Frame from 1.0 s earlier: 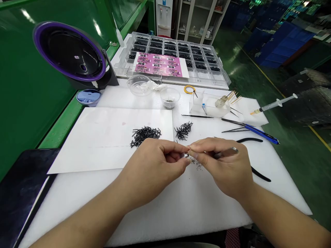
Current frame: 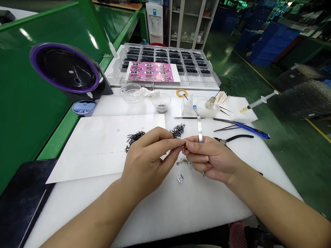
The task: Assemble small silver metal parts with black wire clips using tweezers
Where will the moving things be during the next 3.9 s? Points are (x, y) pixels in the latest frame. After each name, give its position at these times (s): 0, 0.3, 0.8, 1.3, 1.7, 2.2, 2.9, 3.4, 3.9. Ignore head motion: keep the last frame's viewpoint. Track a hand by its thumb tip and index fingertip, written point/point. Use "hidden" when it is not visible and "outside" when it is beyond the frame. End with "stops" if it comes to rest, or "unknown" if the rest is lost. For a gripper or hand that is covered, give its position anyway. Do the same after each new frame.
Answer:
silver metal tweezers: (201, 140) (199, 141) (203, 150) (201, 150) (208, 150) (215, 157) (193, 153) (192, 151) (221, 133)
black wire clip: (184, 146) (185, 148) (178, 153) (176, 153) (178, 153) (181, 155) hidden hidden (116, 149)
left hand: (177, 144)/(186, 142) (177, 148)/(186, 144) (179, 154)/(175, 163) (176, 154)/(171, 163) (178, 156)/(172, 169) (179, 160)/(176, 167) (178, 148)/(175, 156) (177, 147)/(173, 156) (110, 152)/(107, 160)
right hand: (186, 144)/(186, 149) (185, 146)/(186, 154) (179, 155)/(179, 159) (175, 164)/(177, 159) (178, 165)/(178, 161) (180, 163)/(180, 164) (179, 153)/(176, 165) (175, 153)/(168, 160) (204, 132)/(208, 143)

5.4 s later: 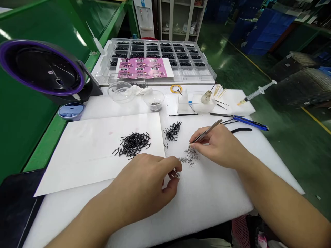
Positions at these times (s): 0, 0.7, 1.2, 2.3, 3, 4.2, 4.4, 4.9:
silver metal tweezers: (205, 133) (194, 136) (194, 135) (211, 143) (213, 145) (235, 179) (219, 180) (220, 186)
small silver metal block: (177, 175) (157, 151) (161, 155) (171, 158) (172, 158) (167, 155) stops
left hand: (168, 179)/(177, 175) (158, 157)/(157, 151) (162, 160)/(162, 155) (174, 160)/(177, 160) (174, 159)/(177, 159) (168, 155)/(173, 155) stops
right hand: (194, 145)/(190, 146) (181, 146)/(177, 146) (181, 146)/(178, 145) (183, 156)/(179, 154) (184, 156)/(179, 155) (200, 183)/(199, 179) (195, 183)/(193, 182) (196, 183)/(192, 183)

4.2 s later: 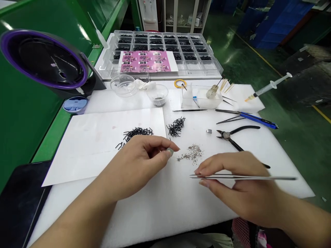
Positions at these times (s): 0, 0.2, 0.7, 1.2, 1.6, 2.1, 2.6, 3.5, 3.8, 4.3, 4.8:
silver metal tweezers: (242, 178) (224, 178) (224, 184) (229, 169) (225, 147) (154, 173) (148, 165) (171, 187) (212, 184) (217, 181) (199, 174)
small silver metal block: (170, 151) (172, 151) (172, 151) (70, 108) outside (110, 178) (109, 179) (105, 179) (103, 177) (162, 135) (159, 137)
left hand: (171, 151)/(177, 151) (172, 152)/(178, 154) (172, 153)/(178, 153) (65, 107)/(84, 98) outside (110, 177)/(121, 169) (109, 176)/(119, 172) (106, 176)/(115, 170) (107, 177)/(112, 168) (165, 135)/(174, 132) (163, 142)/(169, 136)
right hand: (204, 180)/(203, 176) (198, 179)/(196, 179) (199, 180)/(195, 180) (199, 177)/(197, 177) (191, 160)/(188, 158) (159, 168)/(155, 171) (154, 163)/(140, 158) (181, 177)/(178, 181) (201, 174)/(196, 179) (194, 186)/(191, 192) (176, 174)/(167, 174)

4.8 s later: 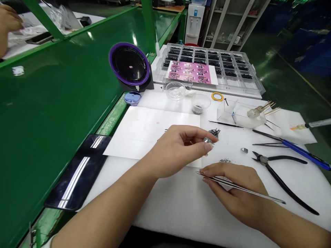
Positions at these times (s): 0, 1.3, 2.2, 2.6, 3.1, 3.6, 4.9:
silver metal tweezers: (239, 187) (230, 187) (297, 175) (296, 176) (295, 178) (294, 183) (275, 163)
small silver metal block: (208, 141) (205, 140) (214, 166) (212, 166) (212, 165) (212, 166) (201, 163)
left hand: (213, 147)/(218, 143) (210, 144)/(214, 141) (209, 169)/(213, 180) (208, 171)/(216, 183) (210, 170)/(208, 179) (211, 168)/(217, 180) (203, 164)/(203, 163)
right hand: (210, 179)/(204, 176) (209, 181)/(202, 179) (236, 172)/(245, 169) (233, 174)/(240, 168) (232, 174)/(238, 167) (232, 174)/(236, 168) (246, 162)/(245, 160)

